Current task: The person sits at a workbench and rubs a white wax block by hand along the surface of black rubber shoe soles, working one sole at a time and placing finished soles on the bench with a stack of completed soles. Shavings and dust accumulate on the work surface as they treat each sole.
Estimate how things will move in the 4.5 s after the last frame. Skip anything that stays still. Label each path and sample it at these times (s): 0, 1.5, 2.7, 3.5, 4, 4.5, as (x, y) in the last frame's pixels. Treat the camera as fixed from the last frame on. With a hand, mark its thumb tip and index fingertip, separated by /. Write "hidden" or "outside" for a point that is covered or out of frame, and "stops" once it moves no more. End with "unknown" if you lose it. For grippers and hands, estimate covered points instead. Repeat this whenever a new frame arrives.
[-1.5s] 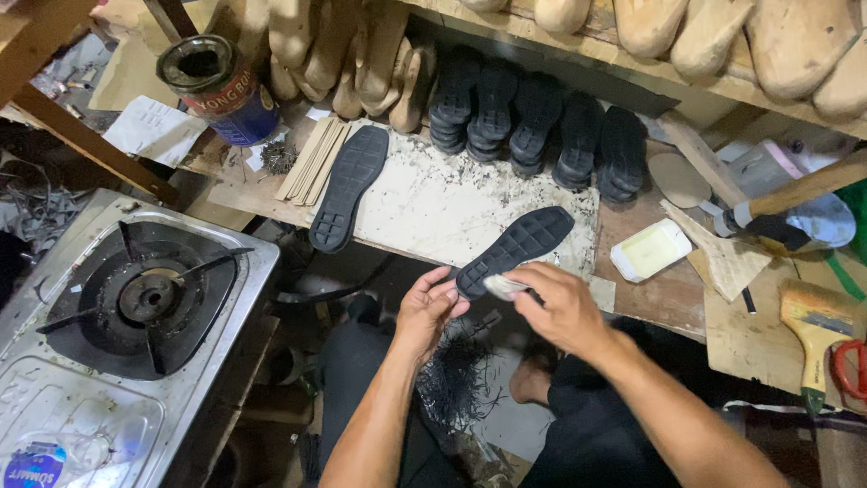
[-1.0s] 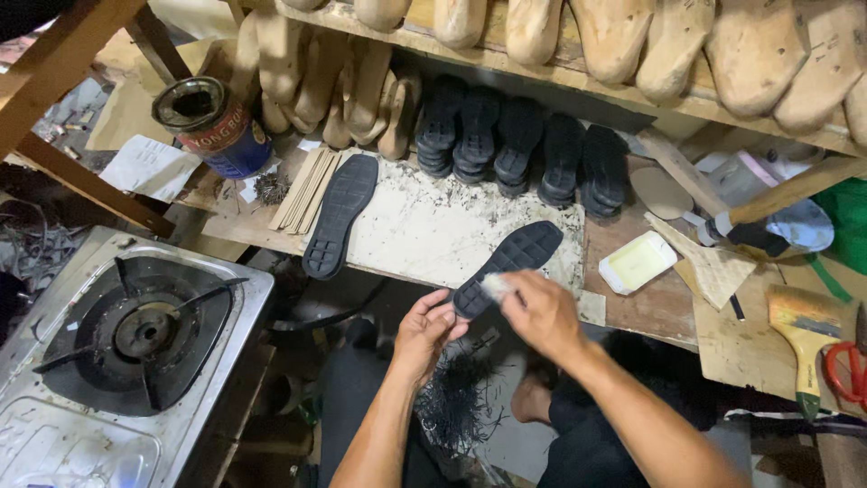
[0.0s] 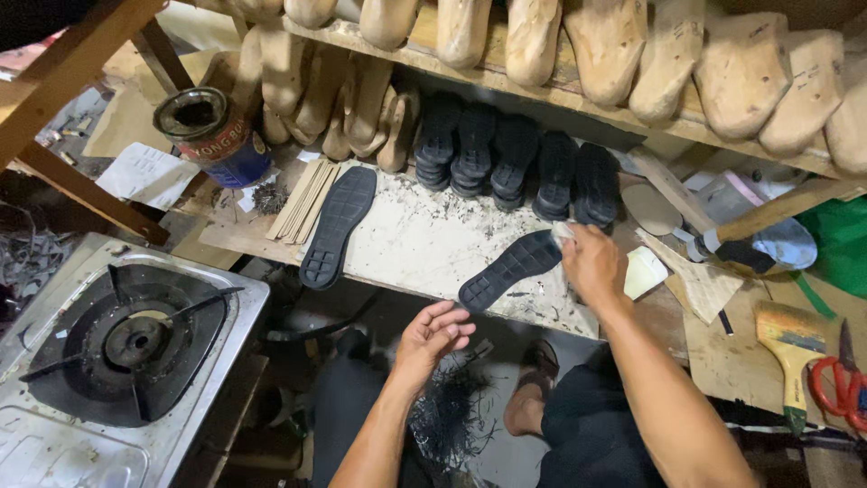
white wax block: (562, 233) (504, 446) (504, 442) (511, 433) (559, 268) (517, 246)
black rubber sole: (511, 268) (515, 232) (513, 162) stops
black rubber sole: (337, 226) (337, 226) (337, 226) (491, 293) stops
left hand: (452, 326)/(452, 303) (473, 256)/(461, 223) (427, 245)/(414, 225) (463, 337)/(451, 308) (429, 340)/(427, 317) (437, 336)/(438, 316)
right hand: (566, 240)/(565, 227) (507, 453)/(504, 440) (507, 451)/(505, 442) (516, 432)/(512, 427) (557, 276)/(564, 268) (522, 252)/(520, 236)

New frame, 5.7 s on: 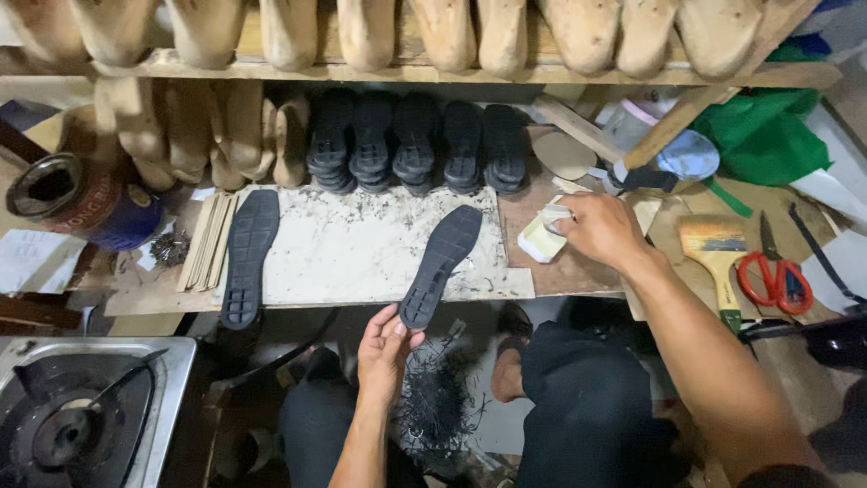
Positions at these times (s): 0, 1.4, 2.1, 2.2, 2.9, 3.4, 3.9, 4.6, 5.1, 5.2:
white wax block: (555, 217) (459, 215) (428, 241) (407, 270) (424, 306) (414, 305) (445, 233) (459, 241) (504, 389) (508, 411)
left hand: (400, 325)/(396, 307) (391, 317)/(395, 300) (396, 312)/(397, 294) (396, 312)/(395, 293) (397, 309)/(390, 288) (395, 311)/(391, 294) (402, 314)/(399, 295) (405, 311)/(402, 294) (402, 319)/(396, 302) (402, 324)/(394, 307)
right hand: (556, 224)/(553, 212) (460, 224)/(458, 208) (434, 249)/(424, 237) (422, 270)/(411, 259) (445, 302)/(417, 295) (430, 302)/(422, 287) (454, 240)/(448, 229) (468, 252)/(462, 238) (510, 393)/(502, 377) (510, 416)/(501, 402)

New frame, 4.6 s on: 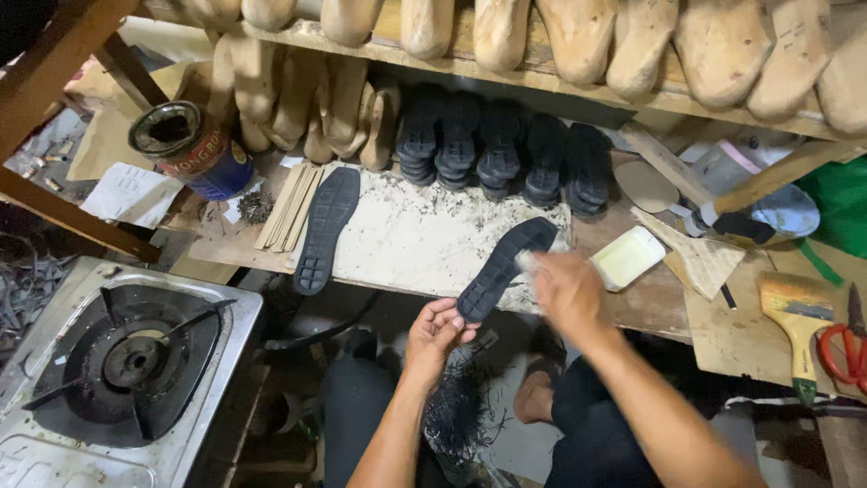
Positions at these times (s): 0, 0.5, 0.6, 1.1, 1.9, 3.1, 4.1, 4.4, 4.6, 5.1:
white wax block: (528, 262) (542, 419) (541, 442) (514, 433) (517, 425) (512, 420) (644, 260) (617, 259) (615, 258) (557, 249)
black rubber sole: (504, 267) (503, 275) (503, 281) (532, 200) (549, 161) stops
black rubber sole: (327, 229) (327, 229) (327, 229) (327, 229) (327, 229) (326, 219) (466, 280) (479, 284) (485, 285) (488, 283)
left hand: (458, 320)/(456, 302) (453, 326)/(449, 308) (453, 332)/(447, 313) (503, 243)/(486, 215) (539, 180)/(521, 168) (325, 281)/(306, 258) (412, 329)/(411, 306) (423, 332)/(424, 308) (426, 334)/(430, 310) (433, 333)/(436, 312)
right hand: (536, 275)/(532, 260) (549, 425)/(543, 406) (543, 448)/(535, 431) (520, 440)/(517, 426) (520, 436)/(518, 421) (516, 428)/(515, 416) (645, 269)/(652, 251) (629, 265)/(630, 253) (627, 266)/(627, 253) (566, 258)/(566, 243)

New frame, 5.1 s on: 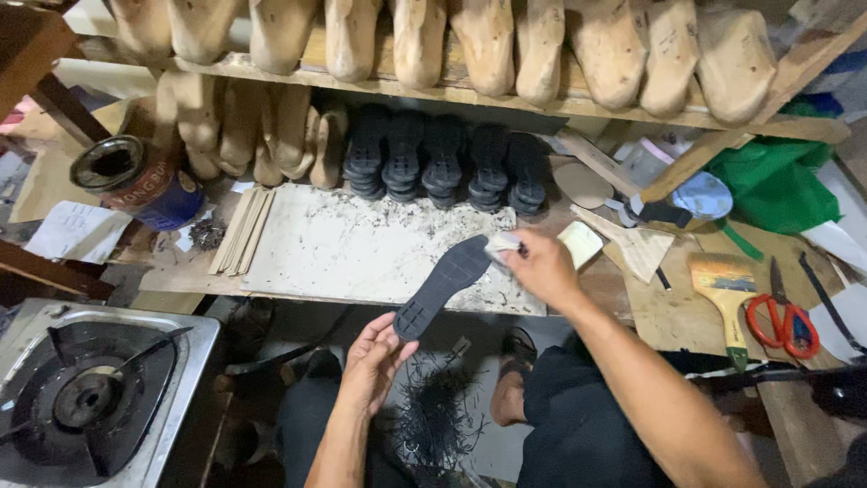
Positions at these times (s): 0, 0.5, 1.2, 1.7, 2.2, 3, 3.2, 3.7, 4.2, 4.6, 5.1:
white wax block: (501, 245) (427, 267) (494, 238) (532, 241) (559, 246) (494, 241) (493, 224) (441, 289) (414, 305) (443, 324) (426, 316)
black rubber sole: (443, 285) (432, 285) (442, 277) (445, 278) (453, 284) (450, 287) (453, 284) (454, 276) (454, 268) stops
left hand: (392, 338)/(395, 317) (393, 331)/(395, 310) (397, 328)/(401, 309) (392, 326)/(398, 309) (414, 338)/(406, 308) (402, 334)/(406, 315) (402, 333)/(407, 313) (407, 329)/(408, 308) (408, 324)/(407, 301) stops
right hand: (509, 253)/(509, 239) (435, 267)/(434, 253) (496, 255)/(492, 243) (529, 255)/(534, 240) (569, 251)/(572, 245) (500, 244)/(500, 229) (496, 233)/(497, 220) (456, 282)/(452, 270) (433, 311)/(419, 298) (462, 322)/(442, 314) (445, 317)/(438, 304)

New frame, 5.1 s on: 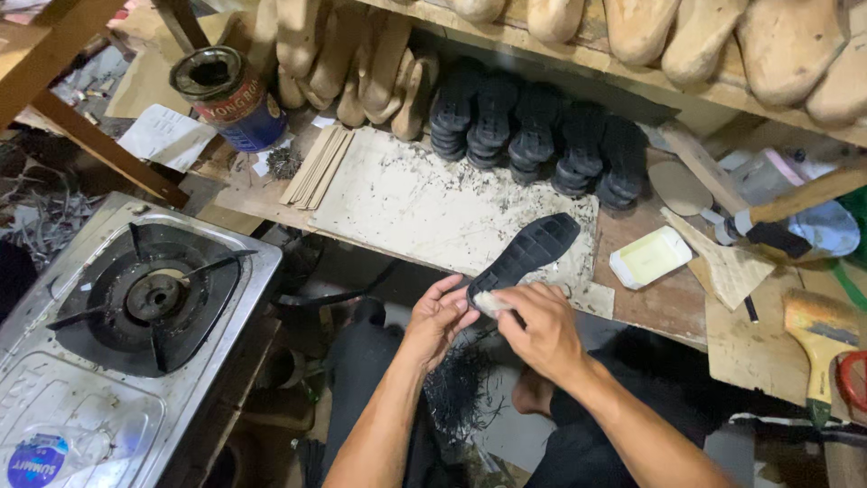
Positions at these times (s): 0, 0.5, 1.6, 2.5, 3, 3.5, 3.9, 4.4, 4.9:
white wax block: (489, 302) (516, 254) (518, 431) (503, 404) (486, 424) hidden hidden hidden (494, 428)
black rubber sole: (523, 258) (518, 265) (522, 271) (611, 174) hidden hidden hidden hidden hidden
left hand: (462, 303)/(460, 278) (467, 309)/(466, 284) (460, 311)/(457, 290) (590, 193)/(575, 179) (645, 327)/(638, 304) outside outside outside outside
right hand: (510, 308)/(505, 293) (537, 257)/(533, 242) (526, 436)/(525, 424) (501, 413)/(504, 407) (491, 422)/(496, 417) (583, 472)/(589, 472) outside outside (540, 442)/(544, 439)

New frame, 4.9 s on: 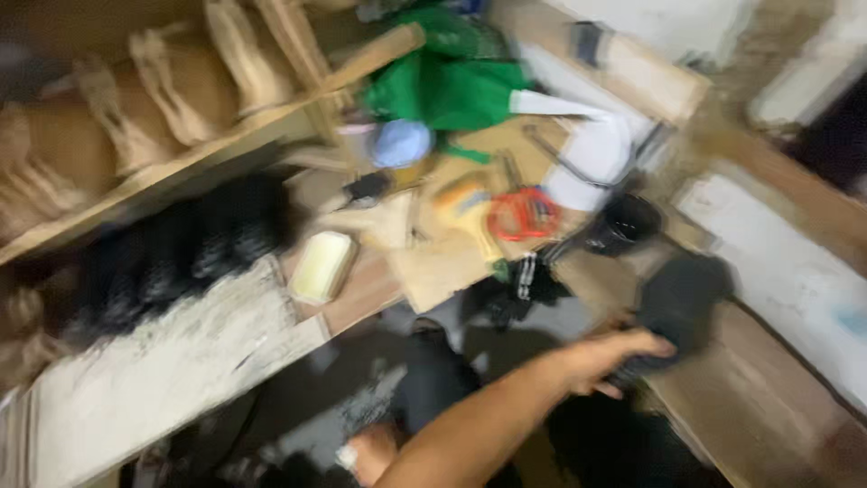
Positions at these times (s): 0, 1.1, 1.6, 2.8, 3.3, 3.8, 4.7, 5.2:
white wax block: (347, 458) (361, 427) (371, 419) (382, 417) (378, 422) (378, 422) (378, 407) (330, 233)
stack of black soles: (671, 314) (70, 401) (52, 404) (8, 421) (23, 424) stops
black rubber sole: hidden hidden hidden (89, 399) (93, 398) (98, 379) (244, 337) (262, 338)
left hand: (666, 349)/(663, 342) (46, 435)/(103, 416) (40, 426)/(28, 415) (44, 478)/outside (114, 438)/(89, 441) (95, 429)/(78, 433) (220, 411)/(205, 392) (229, 414)/(230, 390)
right hand: (397, 429)/(402, 422) (365, 436)/(368, 422) (375, 427)/(382, 417) (384, 425)/(385, 412) (363, 437)/(374, 424) (363, 438)/(376, 426) (384, 409)/(380, 403) (333, 239)/(335, 223)

